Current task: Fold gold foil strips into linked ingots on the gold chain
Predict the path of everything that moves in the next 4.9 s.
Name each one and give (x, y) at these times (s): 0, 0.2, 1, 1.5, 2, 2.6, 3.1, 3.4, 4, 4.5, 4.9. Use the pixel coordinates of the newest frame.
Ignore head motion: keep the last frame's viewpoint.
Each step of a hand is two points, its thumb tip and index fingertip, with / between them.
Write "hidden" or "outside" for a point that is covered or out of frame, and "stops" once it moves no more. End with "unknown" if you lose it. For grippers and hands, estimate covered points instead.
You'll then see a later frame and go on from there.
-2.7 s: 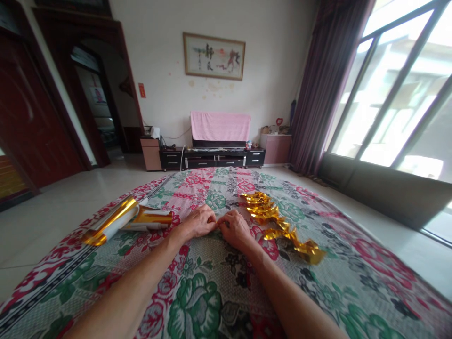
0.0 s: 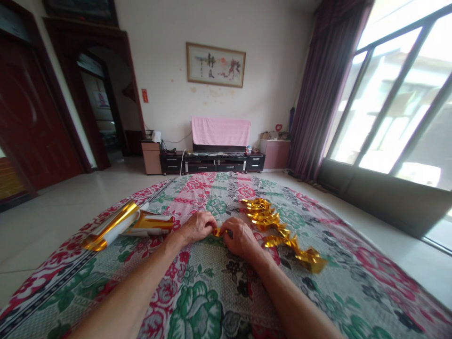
left hand: (211, 227)/(216, 230) (211, 231)/(216, 235) (211, 231)/(216, 233) (211, 233)/(216, 233) (213, 227)/(219, 229) (215, 222)/(220, 223) (214, 222)/(219, 218) (215, 223)/(218, 224) (215, 224)/(216, 226) (215, 228)/(217, 228) (216, 228)/(215, 231)
right hand: (227, 233)/(221, 234) (226, 235)/(220, 235) (224, 233)/(220, 235) (221, 233)/(221, 236) (225, 225)/(224, 230) (227, 223)/(224, 225) (228, 223)/(225, 223) (229, 223)/(226, 224) (227, 224)/(225, 228) (227, 225)/(224, 229) (225, 227)/(221, 226)

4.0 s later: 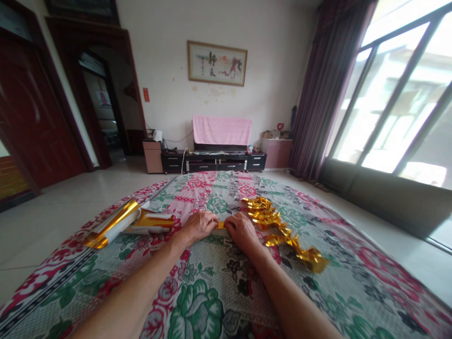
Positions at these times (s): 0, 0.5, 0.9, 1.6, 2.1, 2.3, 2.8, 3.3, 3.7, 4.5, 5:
left hand: (216, 223)/(217, 225) (216, 227)/(218, 227) (217, 226)/(216, 230) (219, 222)/(215, 227) (220, 219)/(219, 223) (220, 216)/(222, 220) (225, 217)/(227, 217) (225, 217)/(227, 215) (225, 218)/(227, 216) (221, 215)/(222, 211) (220, 221)/(222, 205)
right hand: (228, 223)/(226, 227) (228, 224)/(225, 228) (226, 226)/(222, 225) (228, 223)/(224, 224) (230, 220)/(226, 221) (231, 218)/(226, 217) (230, 218)/(225, 215) (229, 218)/(225, 216) (230, 218)/(225, 215) (230, 216)/(225, 219) (225, 221)/(219, 214)

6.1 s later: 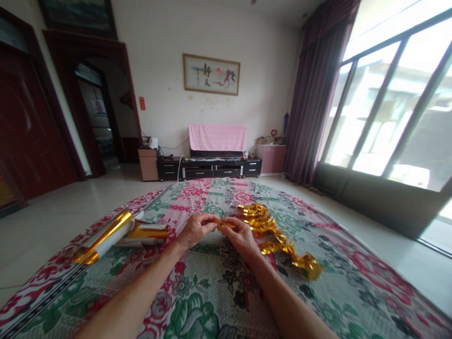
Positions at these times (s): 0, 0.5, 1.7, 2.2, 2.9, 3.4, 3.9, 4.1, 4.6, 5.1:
left hand: (217, 225)/(220, 220) (216, 228)/(219, 224) (215, 228)/(216, 230) (217, 229)/(217, 231) (216, 228)/(215, 231) (218, 228)/(219, 231) (216, 227)/(214, 230) (216, 225)/(213, 229) (214, 224)/(215, 225) (217, 224)/(218, 222)
right hand: (222, 226)/(220, 223) (222, 227)/(219, 226) (222, 229)/(219, 230) (222, 229)/(218, 233) (226, 224)/(222, 232) (227, 223)/(225, 233) (228, 222)/(226, 233) (228, 221)/(225, 232) (229, 220)/(226, 231) (230, 218)/(225, 219)

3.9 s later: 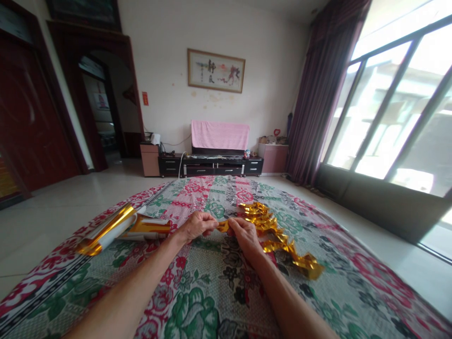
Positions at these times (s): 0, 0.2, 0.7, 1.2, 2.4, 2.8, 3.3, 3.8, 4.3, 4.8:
left hand: (218, 224)/(216, 227) (218, 222)/(215, 225) (216, 221)/(217, 222) (218, 221)/(220, 219) (221, 221)/(224, 222) stops
right hand: (230, 219)/(228, 230) (230, 219)/(227, 229) (231, 218)/(228, 228) (232, 215)/(227, 216) (229, 226)/(223, 219) stops

